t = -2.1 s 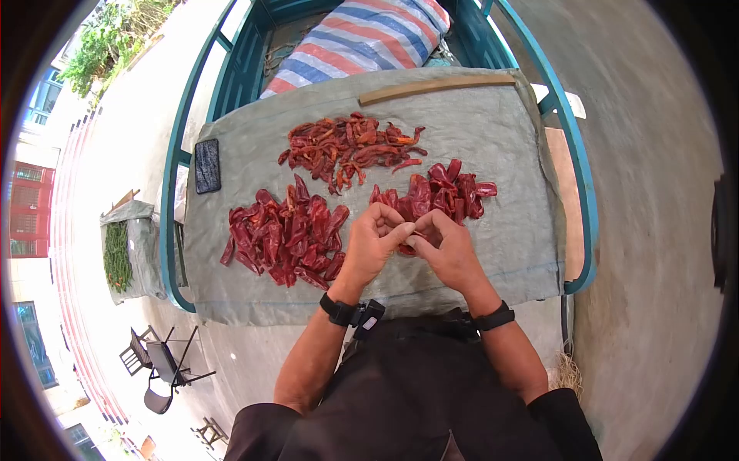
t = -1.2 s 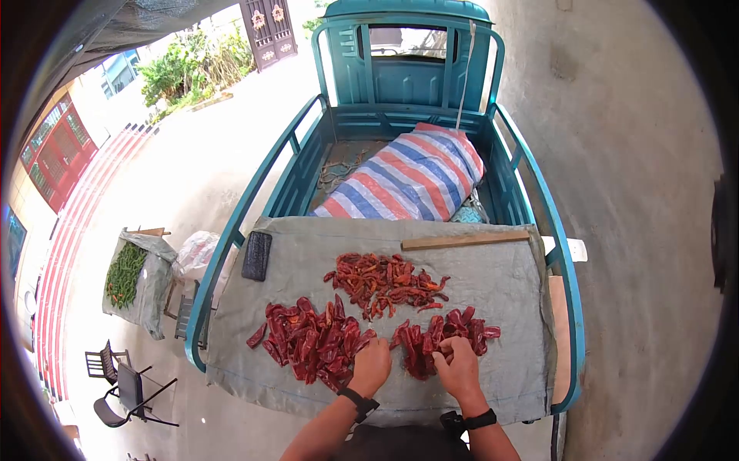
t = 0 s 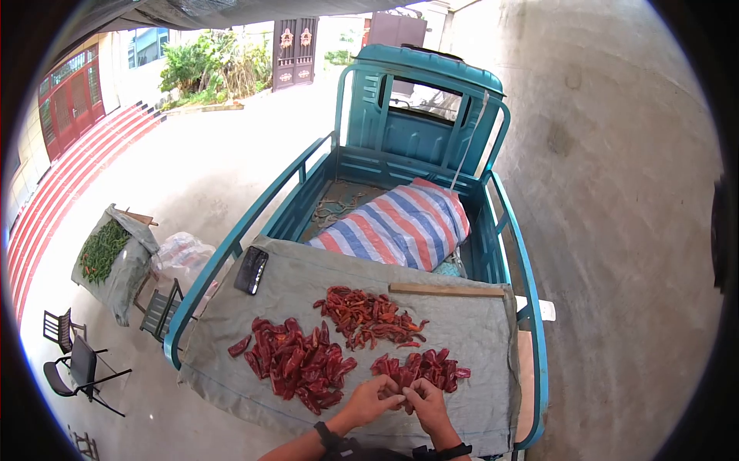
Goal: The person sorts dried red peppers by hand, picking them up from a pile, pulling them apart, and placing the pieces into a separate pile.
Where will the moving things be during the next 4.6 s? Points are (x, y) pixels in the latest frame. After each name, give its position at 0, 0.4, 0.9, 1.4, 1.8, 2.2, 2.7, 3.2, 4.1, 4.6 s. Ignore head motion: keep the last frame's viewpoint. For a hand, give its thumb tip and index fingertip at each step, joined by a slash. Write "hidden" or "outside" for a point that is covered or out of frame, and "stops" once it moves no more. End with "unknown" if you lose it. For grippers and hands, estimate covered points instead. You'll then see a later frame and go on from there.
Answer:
dark red dried pepper: (408, 403) (400, 406) (398, 408) (391, 404) (415, 393) (424, 382) (426, 373) hidden hidden hidden
left hand: (401, 397)/(395, 392) (394, 399)/(389, 396) (391, 402)/(387, 403) (382, 402)/(379, 400) (366, 395)/(362, 391) (356, 405)/(352, 402) (336, 383)/(331, 376) (339, 373)/(333, 367) (390, 393)/(390, 395) (390, 394)/(388, 394)
right hand: (405, 389)/(409, 393) (399, 393)/(404, 396) (395, 395)/(400, 396) (392, 396)/(396, 395) (417, 387)/(420, 386) (426, 382)/(428, 383) (428, 380)/(432, 377) (422, 388)/(427, 384) (399, 386)/(400, 383) (395, 389)/(398, 389)

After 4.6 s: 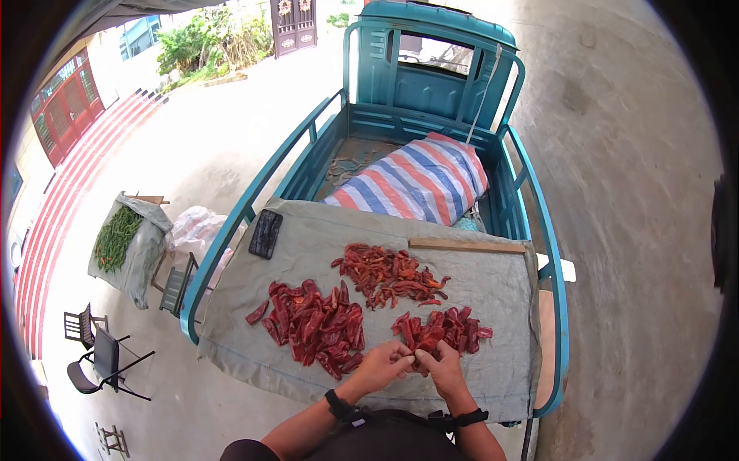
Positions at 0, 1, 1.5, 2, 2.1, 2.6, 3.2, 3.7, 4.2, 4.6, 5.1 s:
red dried pepper: (428, 341) (426, 342) (425, 342) (446, 334) (455, 333) (466, 329) (465, 328) (468, 318) hidden hidden hidden
long dark red dried pepper: hidden hidden hidden hidden hidden hidden hidden (382, 335) (411, 340) (423, 349) (449, 338)
left hand: (413, 356)/(410, 356) (409, 363)/(408, 362) (408, 366)/(407, 365) (390, 366)/(390, 365) (381, 367)/(380, 366) (334, 334)/(331, 323) (341, 323)/(335, 308) (380, 322)/(374, 322) (405, 327)/(407, 326) (413, 332)/(417, 332) (411, 336)/(409, 339)
right hand: (417, 351)/(421, 351) (418, 356)/(423, 358) (416, 359)/(422, 360) (438, 348)/(444, 351) (449, 345)/(453, 348) (458, 341)/(461, 345) (458, 339)/(461, 343) (463, 334)/(464, 336) (455, 337)/(454, 339) (427, 346)/(427, 345) (454, 338)/(456, 336)

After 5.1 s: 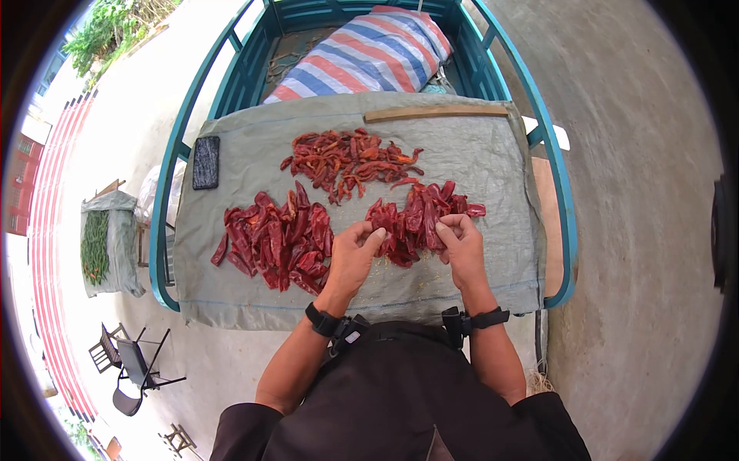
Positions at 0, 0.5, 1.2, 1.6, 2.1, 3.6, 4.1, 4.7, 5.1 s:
long dark red dried pepper: (432, 225) (431, 216) (415, 226) (413, 215) (413, 215) hidden hidden hidden hidden
broad bright red dried pepper: hidden hidden hidden hidden hidden (411, 217) (388, 235) (439, 216) (464, 200)
left hand: (384, 231)/(383, 235) (399, 224)/(394, 223) (406, 236)/(404, 237) (327, 245)/(312, 234) (339, 247)/(320, 231) (378, 241)/(379, 231) (378, 244)/(371, 234) (364, 248)/(364, 242) (336, 252)/(337, 249)
right hand: (438, 224)/(441, 221) (437, 223)/(442, 213) (421, 229)/(423, 224) (444, 206)/(450, 202) (435, 207)/(443, 199) (412, 223)/(415, 229) (391, 243)/(394, 241) (441, 222)/(443, 224) (463, 208)/(473, 210)

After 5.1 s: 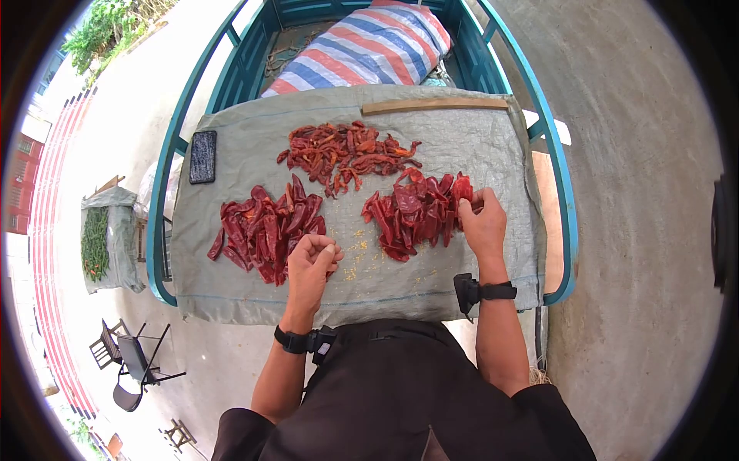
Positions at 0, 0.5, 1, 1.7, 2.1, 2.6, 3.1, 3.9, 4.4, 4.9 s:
broad bright red dried pepper: (462, 194) (446, 194) stops
crumpled red dried pepper: hidden (325, 267) (325, 267) (325, 267) (334, 263) (345, 249) (357, 245) (362, 237) (365, 239) (359, 242)
left hand: (331, 246)/(332, 242) (299, 242)/(299, 240) (326, 277)/(305, 247) (327, 278)/(317, 262) (330, 269)/(324, 256) (365, 247)/(360, 244) (364, 246)/(364, 236) (365, 239)/(368, 227) (374, 239)/(372, 229) (364, 243)/(371, 234)
right hand: (461, 202)/(471, 203) (451, 212)/(459, 210) (426, 215)/(432, 212) (407, 234)/(414, 230) (389, 253)/(395, 246) (366, 250)/(375, 247) (392, 236)/(392, 235) (442, 209)/(445, 208) (386, 255)/(396, 247) (414, 250)/(421, 248)

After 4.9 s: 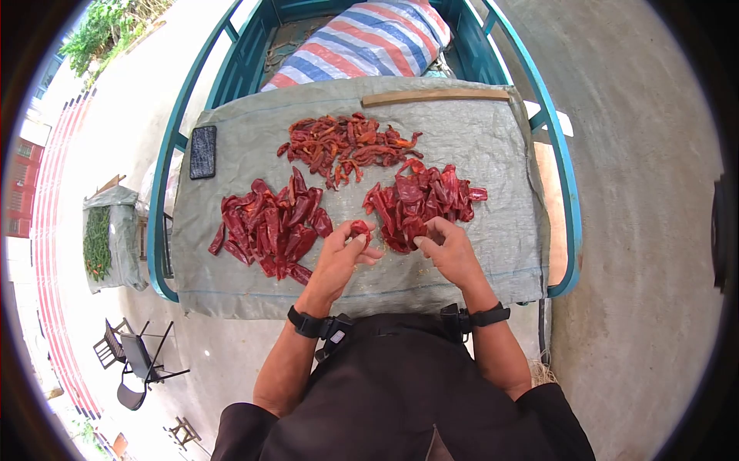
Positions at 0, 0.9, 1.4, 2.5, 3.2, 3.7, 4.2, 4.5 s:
crumpled red dried pepper: (360, 232) (380, 233) (421, 201) hidden hidden hidden hidden hidden
short dark red dried pepper piece: hidden hidden hidden hidden (355, 228) (347, 234) (344, 221) (342, 221)
tapered dark red dried pepper piece: hidden hidden hidden hidden hidden (360, 263) (363, 245) (376, 241)
left hand: (365, 234)/(372, 225) (375, 231)/(373, 230) (358, 240)/(359, 240) (329, 231)/(320, 213) (355, 255)/(347, 236) (356, 248)/(342, 238) (342, 228)/(344, 230) (337, 224)/(342, 224)
right hand: (416, 240)/(424, 239) (393, 239)/(398, 232) (423, 209)/(432, 200) (412, 222)/(418, 217) (406, 228)/(411, 222) (376, 266)/(383, 253) (367, 262)/(372, 258) (380, 253)/(383, 253)

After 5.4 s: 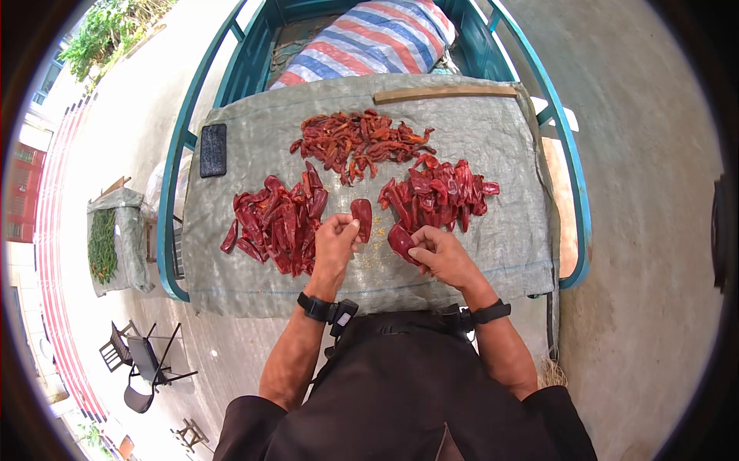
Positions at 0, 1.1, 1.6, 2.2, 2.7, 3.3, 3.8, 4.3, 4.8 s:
short dark red dried pepper piece: (361, 218) (382, 191) stops
tapered dark red dried pepper piece: (402, 242) (426, 239) (397, 251) (380, 226) stops
glossy red dried pepper piece: hidden hidden hidden hidden hidden (341, 231) (359, 240) (390, 208) (391, 209)
curved red dried pepper piece: hidden hidden hidden hidden hidden hidden (340, 238) (346, 237) (357, 229)
left hand: (357, 221)/(356, 219) (377, 196)/(372, 192) (362, 239)/(361, 236) (341, 270)/(339, 258) (323, 250)/(312, 225) (348, 234)/(339, 225) (344, 236)/(347, 231) (350, 239)/(343, 228) (356, 229)/(348, 221)
right hand: (410, 252)/(413, 249) (432, 252)/(435, 251) (405, 262)/(409, 263) (377, 276)/(378, 261) (372, 271)/(373, 253) (364, 259)/(368, 245) (360, 257)/(371, 258) (391, 221)/(405, 220) (381, 246)/(391, 245)

